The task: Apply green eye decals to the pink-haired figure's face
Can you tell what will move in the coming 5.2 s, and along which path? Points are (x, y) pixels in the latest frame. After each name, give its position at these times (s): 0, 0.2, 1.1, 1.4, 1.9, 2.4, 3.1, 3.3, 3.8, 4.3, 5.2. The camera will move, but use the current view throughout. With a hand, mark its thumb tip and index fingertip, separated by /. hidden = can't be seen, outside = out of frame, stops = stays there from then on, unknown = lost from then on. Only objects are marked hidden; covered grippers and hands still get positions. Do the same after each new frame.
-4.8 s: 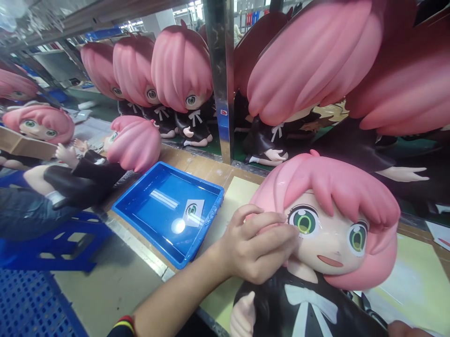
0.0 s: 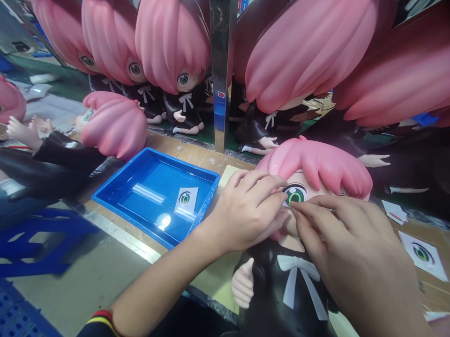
green eye decal: (295, 197) (295, 196) (293, 197) (294, 197) (295, 197) (295, 199) (296, 199) (298, 199) (295, 196) (279, 191) (294, 193)
left hand: (288, 209)/(285, 198) (288, 206)/(287, 203) (277, 214)/(283, 206) (283, 214)/(287, 210) (286, 215)/(293, 213) (280, 218)/(285, 209) (280, 219)/(281, 214) (282, 215)/(287, 210) (285, 211)/(289, 208) (272, 208)/(277, 204) (284, 206)/(286, 209)
right hand: (298, 217)/(296, 206) (300, 221)/(296, 209) (304, 232)/(300, 218) (305, 230)/(302, 217) (310, 233)/(304, 216) (306, 232)/(302, 215) (305, 232)/(302, 216) (302, 230)/(302, 219) (302, 230)/(301, 216) (286, 214)/(289, 205) (297, 217)/(300, 207)

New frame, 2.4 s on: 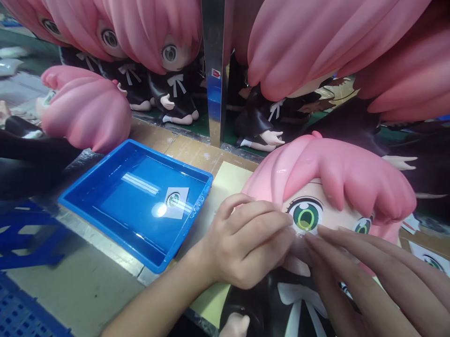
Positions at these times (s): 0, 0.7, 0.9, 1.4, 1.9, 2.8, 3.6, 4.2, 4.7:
green eye decal: (305, 216) (307, 217) (309, 217) (306, 214) (286, 208) (305, 211) stops
left hand: (284, 241)/(293, 232) (284, 242)/(287, 237) (287, 239)/(295, 234) (291, 234)/(298, 232) (275, 229)/(283, 225) (291, 228)/(294, 233) (289, 232)/(290, 240) (301, 234)/(307, 233) (296, 249)/(305, 247)
right hand: (316, 259)/(314, 241) (315, 259)/(314, 242) (311, 255)/(312, 242) (312, 257)/(312, 241) (294, 240)/(298, 228) (308, 244)/(314, 232) (311, 252)/(309, 232) (312, 249)/(318, 237) (315, 248)/(319, 235)

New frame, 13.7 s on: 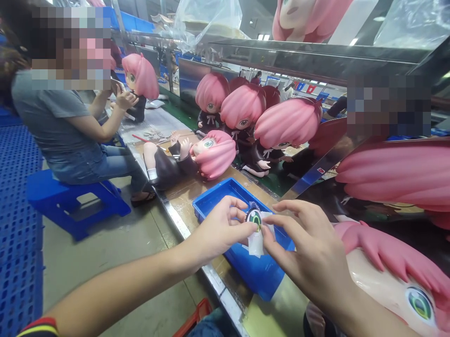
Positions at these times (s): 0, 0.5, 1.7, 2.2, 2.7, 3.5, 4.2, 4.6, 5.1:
green eye decal: (254, 220) (244, 223) (230, 209) (231, 210) (238, 204) (244, 205) (246, 203) (246, 205) (249, 216)
white decal backing paper: (257, 239) (253, 238) (232, 211) (234, 211) (241, 206) (246, 209) (249, 205) (251, 206) (255, 214)
left hand: (260, 224)/(247, 209) (248, 229)/(238, 212) (225, 211)/(225, 205) (231, 208)/(227, 203) (237, 197)/(235, 195) (243, 205)/(241, 197) (247, 204)/(238, 191) (249, 208)/(240, 194) (253, 205)/(244, 193)
right hand: (269, 225)/(268, 220) (268, 212)/(269, 216) (231, 202)/(233, 206) (231, 202)/(232, 205) (241, 199)/(242, 199) (252, 201)/(253, 201) (258, 206)/(262, 201) (255, 202)/(255, 201) (259, 201)/(260, 211)

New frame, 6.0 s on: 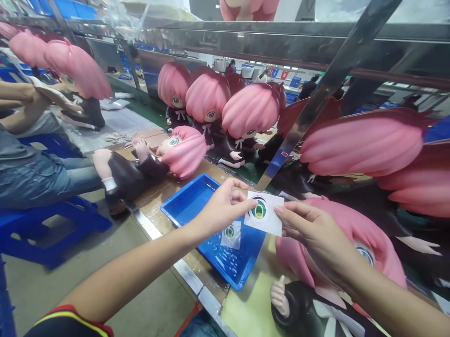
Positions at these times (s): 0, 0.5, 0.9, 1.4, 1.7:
green eye decal: (258, 210) (323, 226) (396, 293) (414, 292) outside
white decal backing paper: (264, 213) (332, 229) (409, 303) (429, 300) outside
pink-haired figure in black dress: (334, 286) (334, 286) (389, 325) (393, 325) (388, 326)
left hand: (258, 200)/(247, 190) (295, 222)/(289, 225) (348, 270)/(362, 262) (387, 286)/(384, 263) (407, 299)/(424, 267)
right hand: (275, 209)/(272, 213) (355, 230)/(340, 233) (443, 303)/(412, 303) outside/(422, 305) outside

